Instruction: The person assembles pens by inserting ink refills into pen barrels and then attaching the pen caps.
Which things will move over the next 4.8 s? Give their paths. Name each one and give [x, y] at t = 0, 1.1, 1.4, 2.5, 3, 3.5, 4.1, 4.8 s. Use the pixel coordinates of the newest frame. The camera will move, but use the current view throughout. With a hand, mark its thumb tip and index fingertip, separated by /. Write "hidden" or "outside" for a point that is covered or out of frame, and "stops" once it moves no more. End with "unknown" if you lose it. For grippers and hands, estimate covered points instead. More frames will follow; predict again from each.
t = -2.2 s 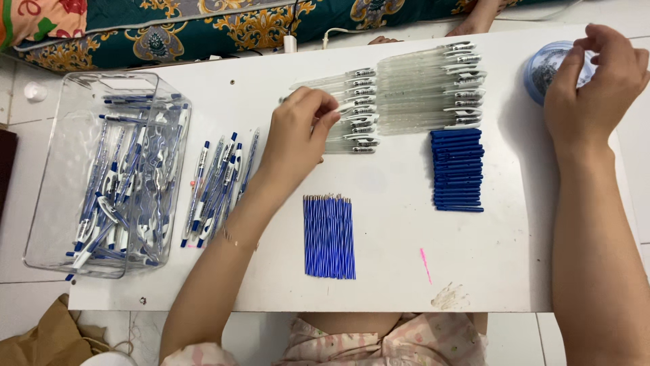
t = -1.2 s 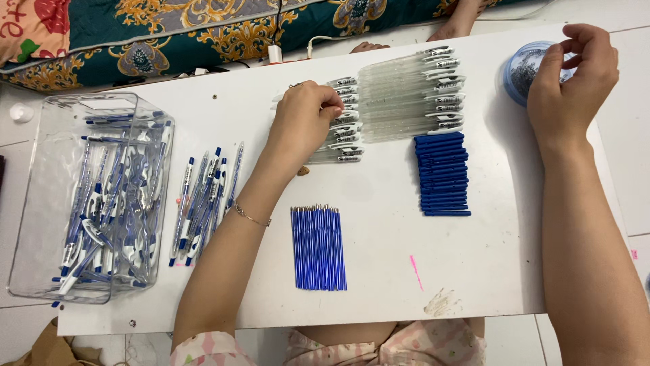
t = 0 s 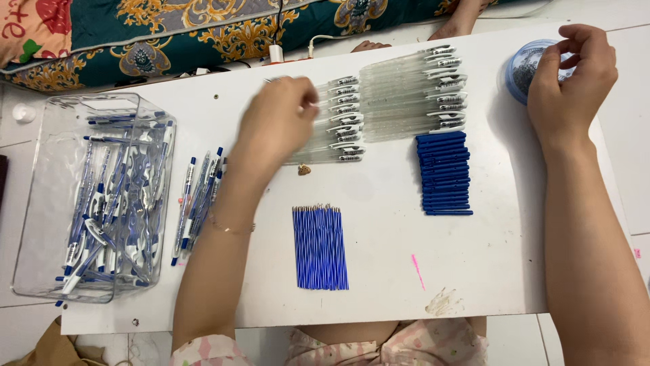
clear pen barrel with white clip: hidden [395, 154] [377, 151] [385, 141] [353, 159] [356, 212] [347, 197] [348, 194]
blue pen cap plunger: hidden hidden hidden [313, 152] [266, 171] [386, 196] [441, 147] [441, 158]
blue ink refill: hidden [402, 152] [384, 148] [391, 139] [360, 156] hidden hidden hidden
left hand: [311, 109]/[315, 106] [339, 169]/[352, 172] [336, 163]/[344, 166] [290, 146]/[299, 169] [303, 166]/[331, 152] [372, 210]/[369, 235] [352, 196]/[345, 194] [356, 192]/[356, 188]
right hand: [559, 54]/[559, 32] [432, 144]/[414, 121] [442, 126]/[435, 122] [466, 121]/[464, 128] [416, 140]/[411, 148] [393, 200]/[377, 189] [460, 151]/[459, 146] [458, 163]/[458, 157]

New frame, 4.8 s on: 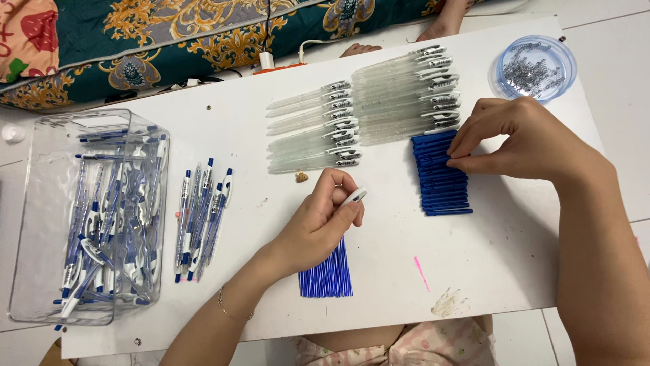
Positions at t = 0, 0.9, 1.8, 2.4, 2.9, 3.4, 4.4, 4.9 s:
clear pen barrel with white clip: [346, 202] [305, 189] [261, 176] [266, 171] [263, 177] [284, 185] [315, 139] [317, 136]
blue ink refill: hidden [326, 191] [434, 151] [336, 253] [342, 257] stops
left hand: [354, 203]/[354, 198] [370, 197]/[370, 197] [282, 162]/[319, 156] [317, 161]/[330, 158] [337, 182]/[342, 186] [331, 185]/[337, 186] [321, 145]/[336, 134] [342, 164]/[335, 152]
right hand: [456, 167]/[455, 161] [377, 216]/[375, 193] [481, 131]/[493, 140] [334, 307]/[320, 301] [369, 232]/[356, 230] [414, 155]/[400, 141] [543, 49]/[541, 31] [544, 50]/[542, 31]

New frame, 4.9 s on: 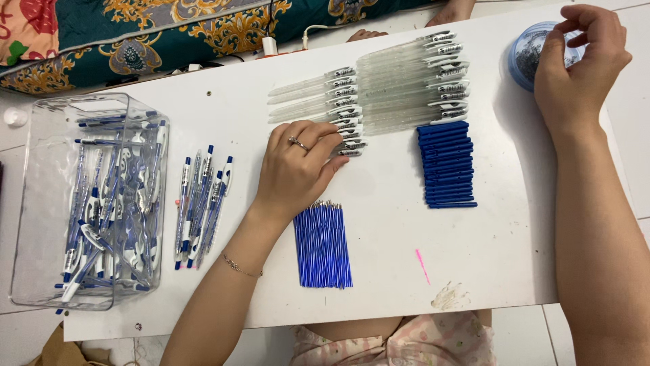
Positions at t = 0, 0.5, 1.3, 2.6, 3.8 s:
clear pen barrel with white clip: [214, 206] [214, 206] [219, 146] [356, 215] [330, 185]
blue pen cap plunger: [230, 160] [230, 160] [222, 112] [396, 195] [449, 167]
blue ink refill: hidden hidden hidden [349, 221] [327, 191]
left hand: [347, 153]/[340, 140] [298, 204]/[303, 196] [222, 149]/[219, 152] [358, 197]/[392, 190] [332, 164]/[358, 152]
right hand: [562, 36]/[561, 15] [400, 201]/[397, 193] [357, 245]/[354, 243] [398, 189]/[398, 190] [471, 164]/[468, 171]

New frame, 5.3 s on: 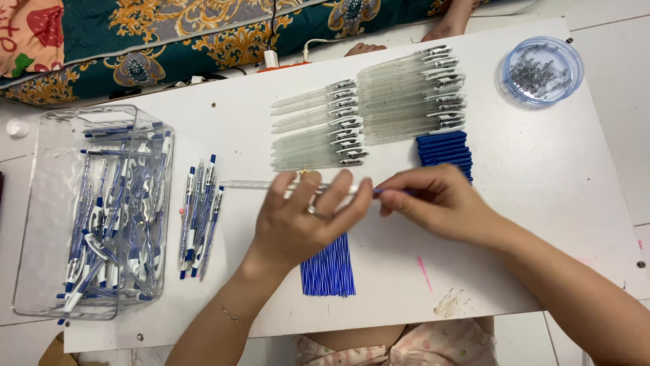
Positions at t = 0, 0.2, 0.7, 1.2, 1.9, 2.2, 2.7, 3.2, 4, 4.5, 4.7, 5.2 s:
clear pen barrel with white clip: [295, 187] [278, 179] [275, 172] [275, 173] [282, 184] [303, 191] [298, 164] [311, 124] stops
blue ink refill: [330, 190] [407, 164] [368, 224] [342, 253] [349, 260] stops
clear pen barrel with white clip: [211, 234] [211, 234] [211, 234] [211, 234] [211, 234] [211, 234] [211, 234] [211, 234] [211, 234] [211, 234] [213, 228] [217, 215]
left hand: [356, 185]/[366, 183] [309, 163]/[337, 161] [315, 162]/[333, 157] [312, 164]/[334, 159] [358, 189]/[352, 188] [367, 205]/[360, 208] [308, 157]/[320, 151] [325, 113]/[317, 116] [329, 107]/[337, 116] [332, 108]/[336, 114] [262, 116]/[288, 108] [222, 228]/[210, 214]
right hand: [385, 198]/[375, 202] [423, 165]/[421, 170] [364, 235]/[359, 237] [341, 270]/[338, 269] [379, 198]/[363, 191] [378, 189]/[353, 199] [537, 62]/[528, 53] [594, 45]/[606, 27] [590, 47]/[594, 33] [586, 47]/[592, 34] [591, 44]/[594, 33] [609, 49]/[616, 33]

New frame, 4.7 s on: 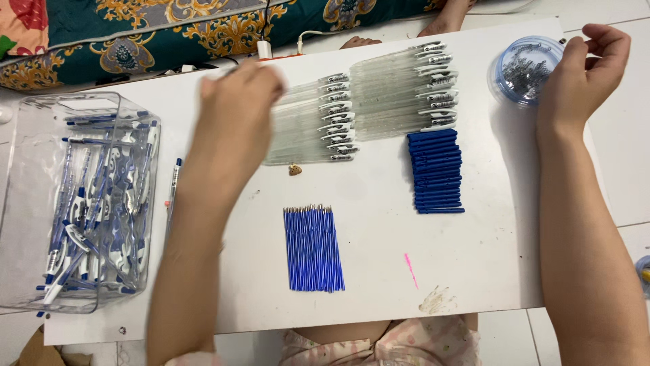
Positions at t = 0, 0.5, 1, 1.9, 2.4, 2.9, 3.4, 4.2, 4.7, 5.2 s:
clear pen barrel with white clip: [198, 217] [204, 204] [226, 202] [349, 214] [275, 156] [281, 160] [290, 162] [306, 173] [328, 198] [295, 176]
blue pen cap plunger: [208, 180] [211, 187] [244, 182] [368, 200] [373, 160] [420, 154] [434, 177] stops
blue ink refill: hidden hidden hidden hidden [295, 132] [302, 142] [313, 144] [332, 163] [362, 189] [438, 146]
left hand: [252, 104]/[279, 97] [210, 218]/[198, 203] [236, 194]/[231, 197] [355, 207]/[371, 201] [283, 153]/[299, 142] [289, 161]/[306, 151] [297, 162]/[313, 153] [316, 181]/[329, 166] [339, 198]/[354, 198] [302, 175]/[322, 174]
right hand: [582, 44]/[586, 33] [599, 49]/[606, 33] [408, 148]/[411, 142] [373, 194]/[377, 204] [404, 170]/[406, 171] [441, 168]/[450, 163] [465, 181]/[463, 180] [429, 183]/[429, 169] [358, 199]/[355, 189] [457, 143]/[464, 148]

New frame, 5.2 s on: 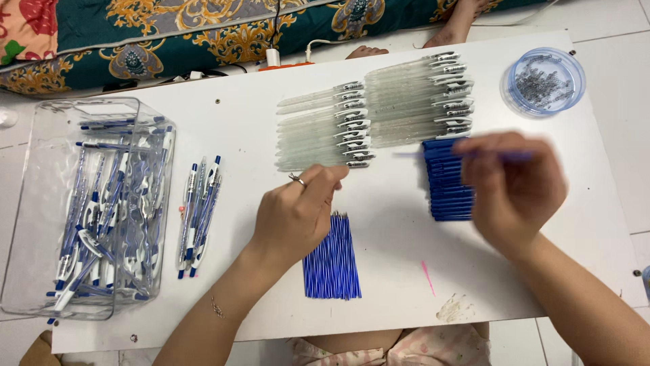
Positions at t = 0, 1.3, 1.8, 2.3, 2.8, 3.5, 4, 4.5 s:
clear pen barrel with white clip: [325, 183] [304, 191] [315, 187] [297, 149] [319, 107] [321, 109] [323, 109] [320, 117]
blue ink refill: [467, 155] [341, 266] stops
left hand: [325, 182]/[345, 182] [361, 192]/[369, 200] [351, 190]/[364, 193] [309, 149]/[306, 142] [334, 107]/[341, 103] [332, 110]/[338, 113] [315, 121]/[345, 110] [251, 130]/[259, 131]
right hand: [483, 152]/[490, 156] [385, 187]/[354, 188] [397, 175]/[373, 165] [560, 56]/[557, 40] [588, 44]/[583, 48] [590, 44]/[582, 51] [590, 43]/[582, 50] [585, 46]/[577, 50]

